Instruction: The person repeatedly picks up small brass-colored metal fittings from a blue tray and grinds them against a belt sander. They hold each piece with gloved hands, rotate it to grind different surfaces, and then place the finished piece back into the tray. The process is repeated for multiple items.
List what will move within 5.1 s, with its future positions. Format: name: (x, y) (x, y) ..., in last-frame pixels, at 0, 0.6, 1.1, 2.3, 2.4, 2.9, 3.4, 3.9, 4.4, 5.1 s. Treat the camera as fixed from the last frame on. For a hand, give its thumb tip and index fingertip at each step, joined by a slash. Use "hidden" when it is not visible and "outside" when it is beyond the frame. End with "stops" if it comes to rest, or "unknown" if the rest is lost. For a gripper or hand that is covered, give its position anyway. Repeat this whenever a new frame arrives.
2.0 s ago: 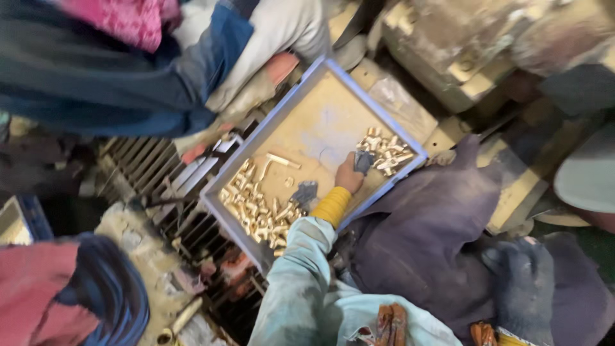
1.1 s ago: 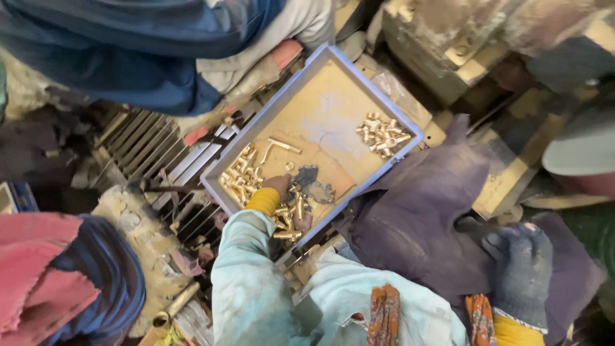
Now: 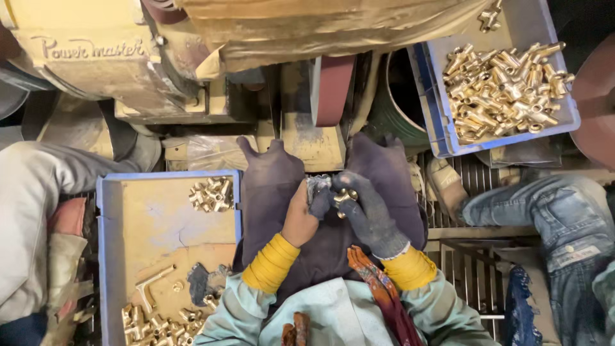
brass cross-shaped fitting: (343, 198) (328, 138) (323, 139) (353, 157) (348, 146) (338, 141) (337, 140) (352, 174) (345, 134) (334, 139)
left hand: (325, 194)/(324, 179) (315, 124)/(313, 114) (307, 133)/(309, 119) (324, 173)/(336, 150) (322, 162)/(333, 142) (328, 147)/(330, 144) (327, 144)/(330, 137) (330, 188)/(329, 178) (323, 134)/(327, 138) (318, 134)/(321, 140)
right hand: (345, 201)/(345, 179) (358, 127)/(355, 119) (356, 127)/(349, 128) (362, 157)/(369, 130) (356, 142)/(361, 123) (347, 124)/(346, 111) (340, 129)/(341, 124) (362, 184)/(376, 161) (357, 137)/(355, 126) (348, 127)/(344, 134)

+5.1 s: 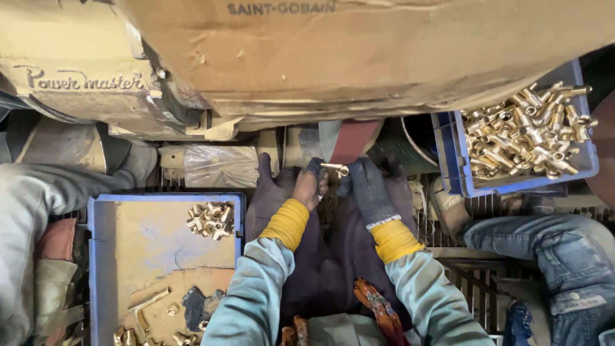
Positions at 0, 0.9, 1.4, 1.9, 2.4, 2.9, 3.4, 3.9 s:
brass cross-shaped fitting: (336, 169) (341, 175) (336, 195) (328, 168) (341, 171) (327, 169) (339, 168) (357, 218)
left hand: (318, 160)/(321, 166) (320, 164)/(323, 171) (312, 196)/(311, 188) (305, 170)/(304, 161) (320, 172)/(317, 166) (310, 171)/(308, 161) (316, 175)/(317, 164) (326, 214)/(333, 202)
right hand: (352, 162)/(348, 168) (359, 171)/(352, 170) (348, 212)/(347, 192) (344, 174)/(336, 171) (357, 168)/(345, 178) (350, 173)/(341, 166) (351, 171)/(341, 165) (366, 238)/(360, 214)

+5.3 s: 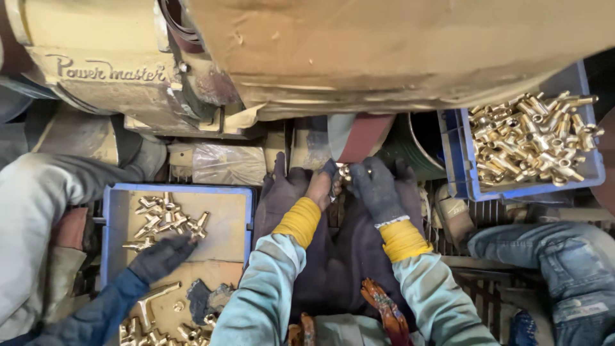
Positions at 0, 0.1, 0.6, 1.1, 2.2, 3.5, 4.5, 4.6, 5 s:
brass cross-shaped fitting: (343, 172) (343, 175) (350, 191) (332, 165) (333, 167) (341, 167) (360, 208) (359, 195) (350, 166)
left hand: (334, 163)/(338, 167) (332, 167)/(337, 171) (323, 193)/(327, 181) (315, 167)/(316, 159) (309, 175)/(314, 158) (316, 175)/(316, 155) (337, 202)/(338, 191) (332, 192)/(334, 181) (323, 174)/(322, 159)
right hand: (354, 168)/(356, 168) (359, 176)/(353, 169) (371, 192)/(357, 186) (353, 162)/(347, 165) (349, 165)/(345, 166) (360, 158)/(356, 170) (367, 221)/(375, 194) (368, 204)/(378, 181) (363, 165)/(365, 153)

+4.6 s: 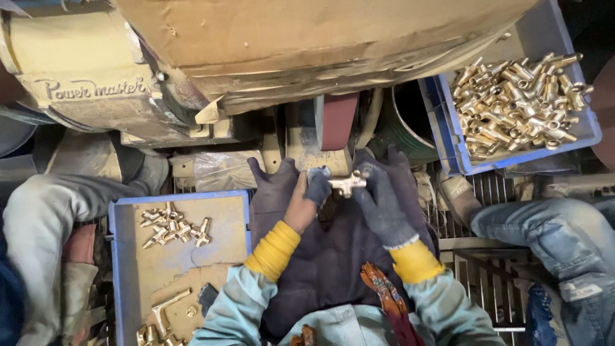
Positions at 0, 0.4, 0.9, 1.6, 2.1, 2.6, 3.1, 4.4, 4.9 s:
brass cross-shaped fitting: (347, 184) (341, 160) (339, 159) (359, 198) (352, 188) (340, 156) (338, 155) (202, 223) (202, 223)
left hand: (321, 183)/(322, 173) (317, 169)/(315, 155) (319, 167)/(320, 156) (328, 199)/(324, 183) (327, 185)/(333, 176) (323, 166)/(327, 155) (324, 158)/(327, 156) (207, 262)/(202, 263) (203, 339)/(183, 339)
right hand: (356, 192)/(363, 168) (350, 155)/(353, 144) (349, 144)/(344, 151) (348, 207)/(351, 182) (362, 196)/(365, 174) (353, 151)/(351, 141) (349, 141)/(345, 148) (307, 198)/(305, 180) (313, 198)/(311, 182)

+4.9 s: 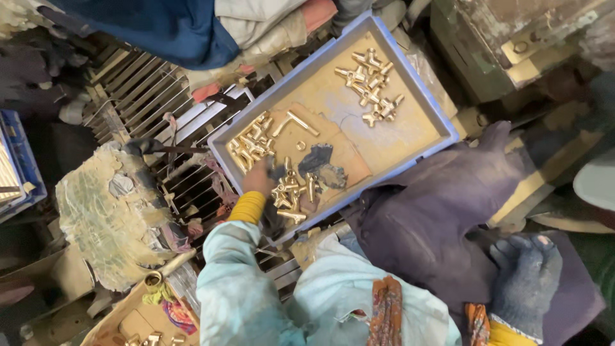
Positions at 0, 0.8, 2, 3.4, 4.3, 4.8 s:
brass cross-shaped fitting: hidden (447, 217) (572, 246) (563, 298) (546, 251) (542, 246)
left hand: (273, 176)/(265, 158) (409, 222)/(440, 219) (569, 221)/(576, 216) (520, 270)/(524, 259) (513, 233)/(520, 233) (533, 230)/(533, 232)
right hand: (534, 249)/(541, 237) (522, 294)/(520, 264) (604, 277)/outside (579, 318)/(597, 308) (591, 266)/(603, 256) (577, 259)/(558, 252)

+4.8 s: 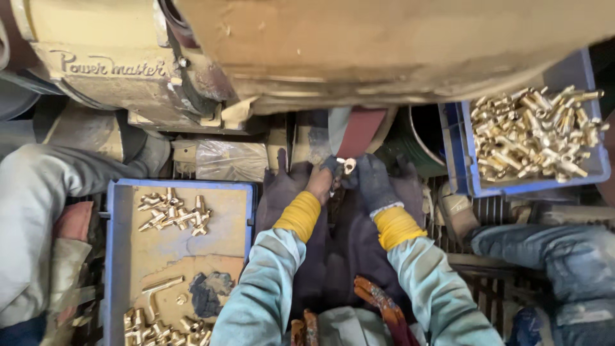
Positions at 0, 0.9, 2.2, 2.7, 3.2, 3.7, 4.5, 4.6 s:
brass cross-shaped fitting: (347, 165) (370, 176) (353, 190) (337, 164) (344, 164) (340, 163) (364, 201) (368, 198)
left hand: (335, 161)/(338, 160) (339, 174)/(346, 172) (326, 190)/(326, 185) (318, 162)/(316, 158) (319, 169)/(319, 154) (317, 171)/(318, 156) (357, 222)/(352, 209) (351, 226)/(346, 215)
right hand: (361, 155)/(354, 159) (383, 183)/(383, 165) (365, 206)/(371, 179) (350, 167)/(342, 165) (357, 164)/(348, 175) (376, 159)/(370, 165) (370, 208)/(358, 195) (367, 222)/(367, 204)

